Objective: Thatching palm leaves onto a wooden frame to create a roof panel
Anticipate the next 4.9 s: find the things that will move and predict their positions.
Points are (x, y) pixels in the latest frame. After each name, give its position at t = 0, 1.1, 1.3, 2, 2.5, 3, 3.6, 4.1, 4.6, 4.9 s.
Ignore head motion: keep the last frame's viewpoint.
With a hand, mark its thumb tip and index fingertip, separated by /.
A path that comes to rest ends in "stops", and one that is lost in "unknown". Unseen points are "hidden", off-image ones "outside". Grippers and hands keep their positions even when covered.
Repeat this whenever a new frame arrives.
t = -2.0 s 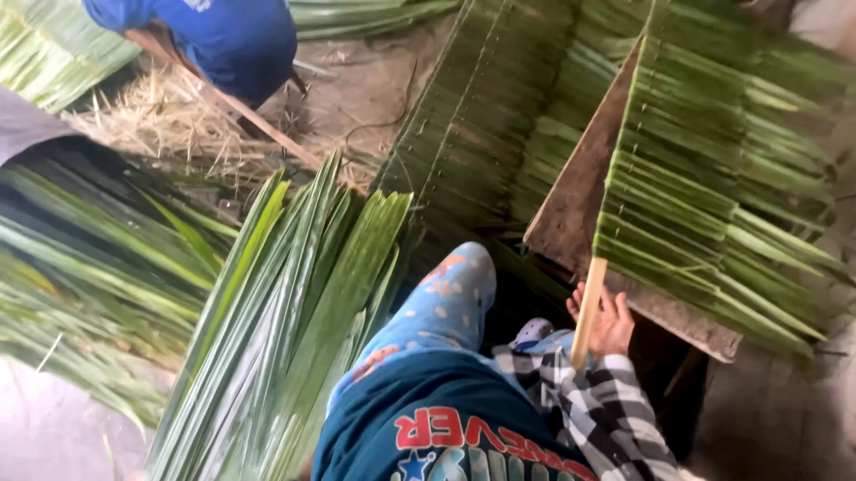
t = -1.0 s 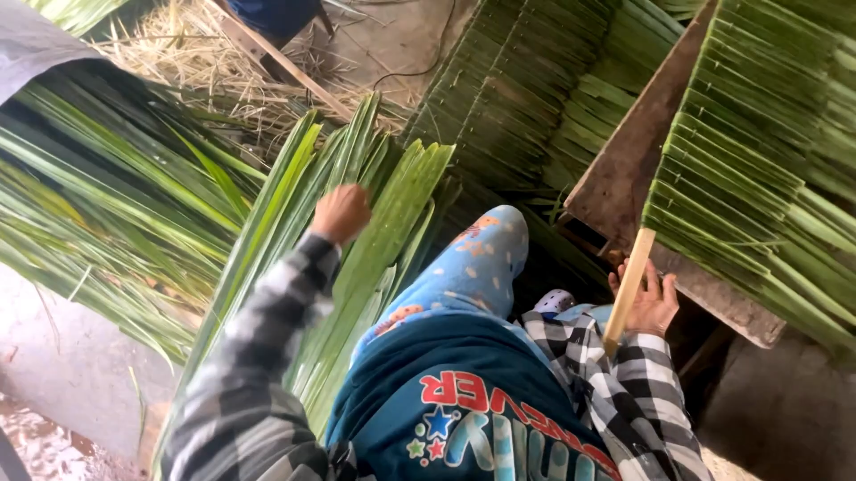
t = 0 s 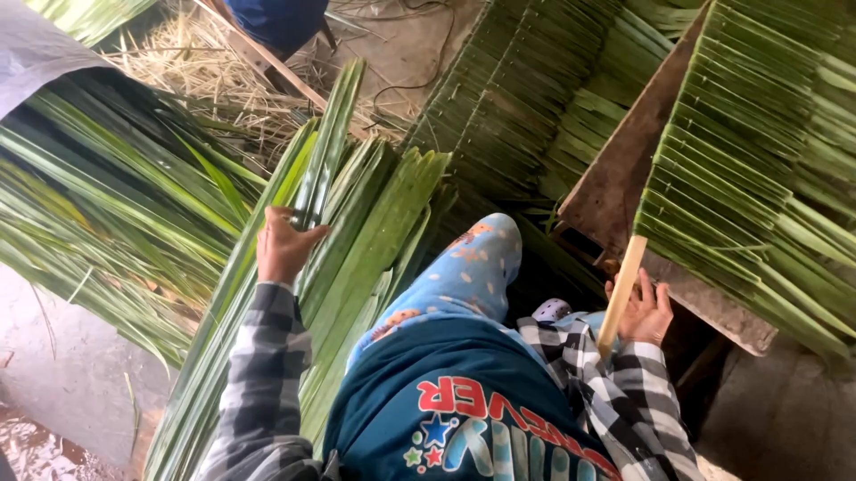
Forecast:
dark green palm leaf: (310, 200) (431, 286) (435, 285) (431, 285) (451, 247) (452, 245) (521, 191) (639, 191) (616, 267) (604, 268)
light green palm leaf: (364, 265) (371, 255) (373, 252) (391, 219) (443, 237) (447, 237) (513, 183) (638, 184) (614, 262) (601, 264)
left hand: (331, 231)/(294, 217) (391, 257)/(376, 245) (384, 260)/(368, 251) (395, 231)/(391, 222) (458, 244)/(449, 230) (462, 249)/(452, 234) (504, 281)/(501, 249) (529, 315)/(536, 283) (574, 315)/(590, 290) (598, 316)/(623, 282)
right hand: (667, 281)/(645, 269) (484, 247)/(471, 254) (480, 249)/(470, 259) (479, 239)/(467, 225) (478, 241)/(474, 235) (480, 226)/(478, 240) (652, 161)/(643, 165) (783, 271)/(766, 250) (716, 319)/(695, 324) (700, 323)/(685, 330)

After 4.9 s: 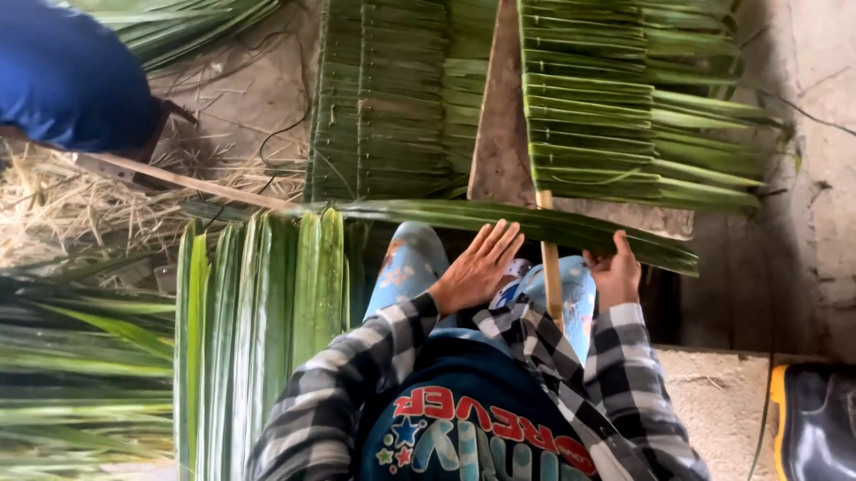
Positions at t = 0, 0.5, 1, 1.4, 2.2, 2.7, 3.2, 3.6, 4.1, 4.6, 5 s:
dark green palm leaf: (515, 222) (521, 233) (519, 232) (519, 233) (523, 222) (526, 223) (527, 225) (528, 228) (524, 227) (533, 228) (539, 225)
light green palm leaf: (515, 216) (521, 227) (519, 227) (520, 228) (524, 217) (528, 218) (528, 220) (530, 223) (526, 223) (534, 223) (541, 220)
left hand: (516, 275)/(523, 234) (520, 269)/(531, 228) (517, 248)/(530, 226) (519, 251)/(530, 228) (535, 236)/(546, 215) (540, 238)/(551, 216) (538, 236)/(551, 221) (517, 210)/(538, 205) (516, 226)/(513, 226) (520, 230)/(512, 228) (524, 226)/(515, 229)
right hand: (623, 227)/(616, 239) (603, 219)/(597, 236) (599, 223)/(594, 237) (598, 221)/(595, 233) (567, 217)/(569, 235) (555, 216)/(558, 224) (558, 219)/(564, 230) (556, 222)/(562, 231) (556, 219)/(561, 231) (557, 213)/(562, 234) (553, 212)/(559, 233)

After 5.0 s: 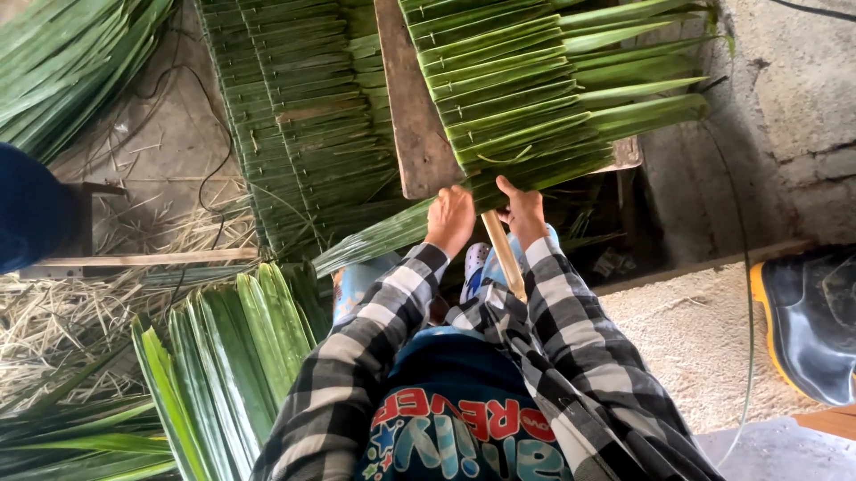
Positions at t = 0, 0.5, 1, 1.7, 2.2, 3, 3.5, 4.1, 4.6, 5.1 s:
dark green palm leaf: (481, 191) (512, 184) (524, 177) (554, 166) (555, 163) (560, 172) (559, 167) (562, 168) (565, 185) (564, 187)
light green palm leaf: (481, 186) (512, 178) (524, 171) (554, 161) (555, 158) (560, 166) (559, 162) (562, 163) (565, 180) (563, 182)
left hand: (465, 199)/(458, 203) (488, 184)/(470, 200) (477, 185)/(471, 191) (479, 180)/(470, 185) (474, 172)/(474, 183) (474, 170)/(473, 179) (477, 174)/(475, 181) (478, 175)/(476, 182) (469, 170)/(477, 183) (450, 170)/(461, 185)
right hand: (491, 174)/(507, 190) (495, 181)/(505, 193) (488, 182)/(500, 199) (536, 145)/(537, 171) (539, 154)/(542, 172) (545, 171)/(540, 177) (540, 147)/(539, 170) (538, 154)/(543, 175) (543, 171)/(550, 190) (543, 175)/(548, 192)

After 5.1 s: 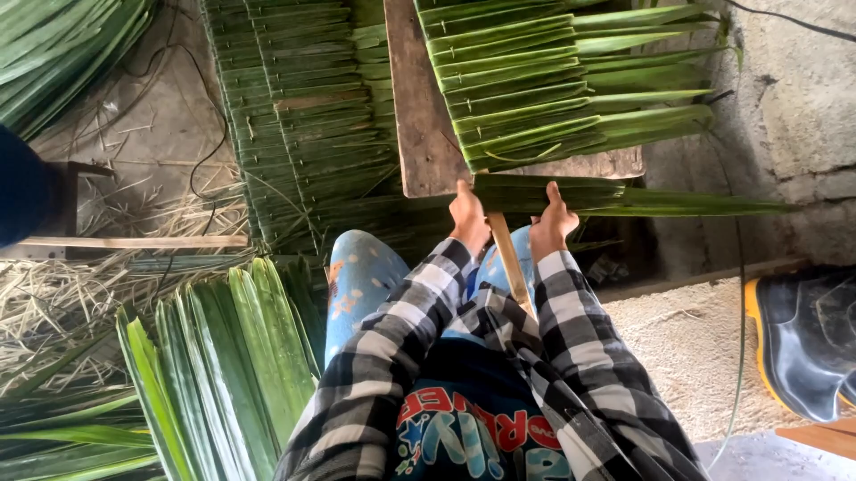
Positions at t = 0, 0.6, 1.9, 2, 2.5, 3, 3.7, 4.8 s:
dark green palm leaf: (575, 196) (577, 191) (573, 174) (573, 184) (574, 164) (564, 173) stops
light green palm leaf: (575, 191) (577, 185) (573, 169) (573, 178) (574, 158) (564, 168) stops
thin stitching strip: (524, 160) (524, 160) (524, 160) (524, 160) (524, 160) (524, 160) (524, 160) (490, 149)
left hand: (462, 174)/(471, 188) (475, 206)/(504, 210) (469, 198)/(507, 216) (469, 197)/(508, 215) (472, 195)/(508, 213) (485, 161)/(479, 176) (479, 159)/(475, 167) (482, 134)/(482, 133)
right hand: (555, 182)/(558, 200) (557, 175)/(564, 198) (549, 160)/(561, 178) (548, 167)/(558, 187) (548, 150)/(560, 164) (544, 163)/(539, 173) (533, 153)/(531, 173) (483, 192)/(501, 168)

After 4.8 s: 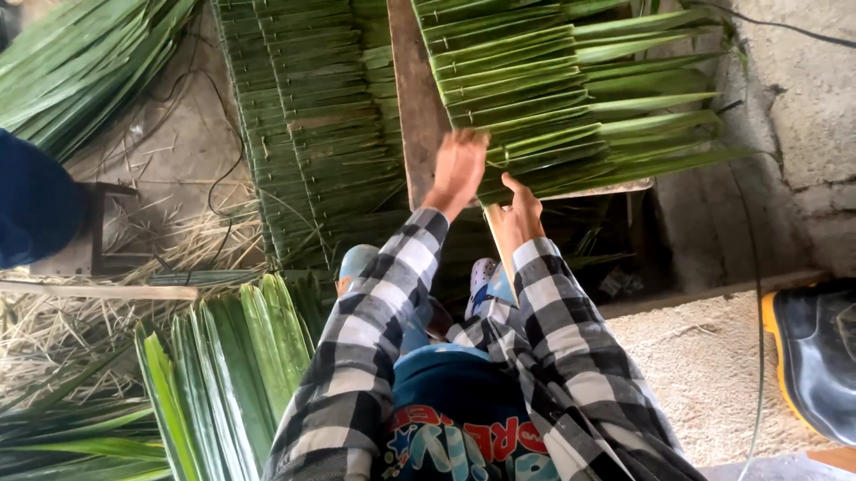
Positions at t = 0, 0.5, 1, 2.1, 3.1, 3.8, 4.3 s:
left hand: (485, 143)/(485, 142) (491, 161)/(495, 158) (490, 166)/(497, 163) (495, 169)/(490, 167) (481, 206)/(484, 194) (486, 199)/(473, 208) (487, 189)/(487, 191)
right hand: (486, 200)/(503, 177) (501, 173)/(502, 180) (485, 200)/(505, 179) (494, 205)/(502, 176) (503, 155)/(508, 170) (496, 153)/(504, 165) (502, 159)/(509, 168)

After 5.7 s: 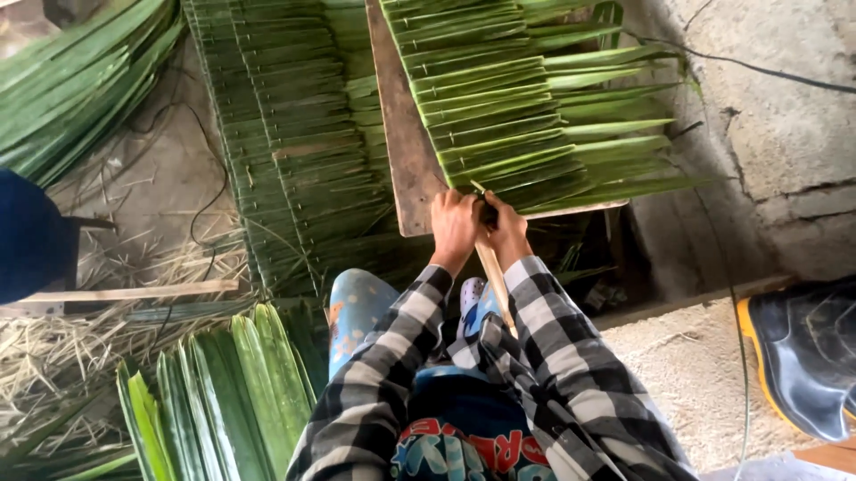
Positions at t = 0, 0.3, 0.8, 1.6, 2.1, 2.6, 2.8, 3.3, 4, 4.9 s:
dark green palm leaf: (559, 196) (561, 192) (561, 195) (555, 188) (555, 189) (548, 206) (533, 210) stops
palm thatch panel on wooden stick: (492, 100) (490, 97) (494, 100) (500, 104) (503, 103) (490, 123) (464, 164) stops
thin stitching strip: (477, 187) (474, 184) (476, 180) (484, 208) (483, 212) hidden hidden hidden hidden hidden
left hand: (484, 203)/(476, 203) (472, 190)/(474, 190) (478, 167)/(473, 173) (513, 223)/(518, 226) (517, 230)/(521, 232) (508, 265)/(490, 231) (438, 285)/(431, 265) (473, 360)/(485, 332) (426, 339)/(425, 343) (329, 368)/(324, 367)
right hand: (486, 188)/(495, 203) (467, 218)/(487, 195) (470, 222)/(489, 197) (487, 191)/(492, 198) (499, 191)/(496, 203) (507, 212)/(495, 224) (509, 234)/(485, 241) (502, 247)/(476, 257) (485, 261)/(472, 260) (499, 229)/(483, 237)

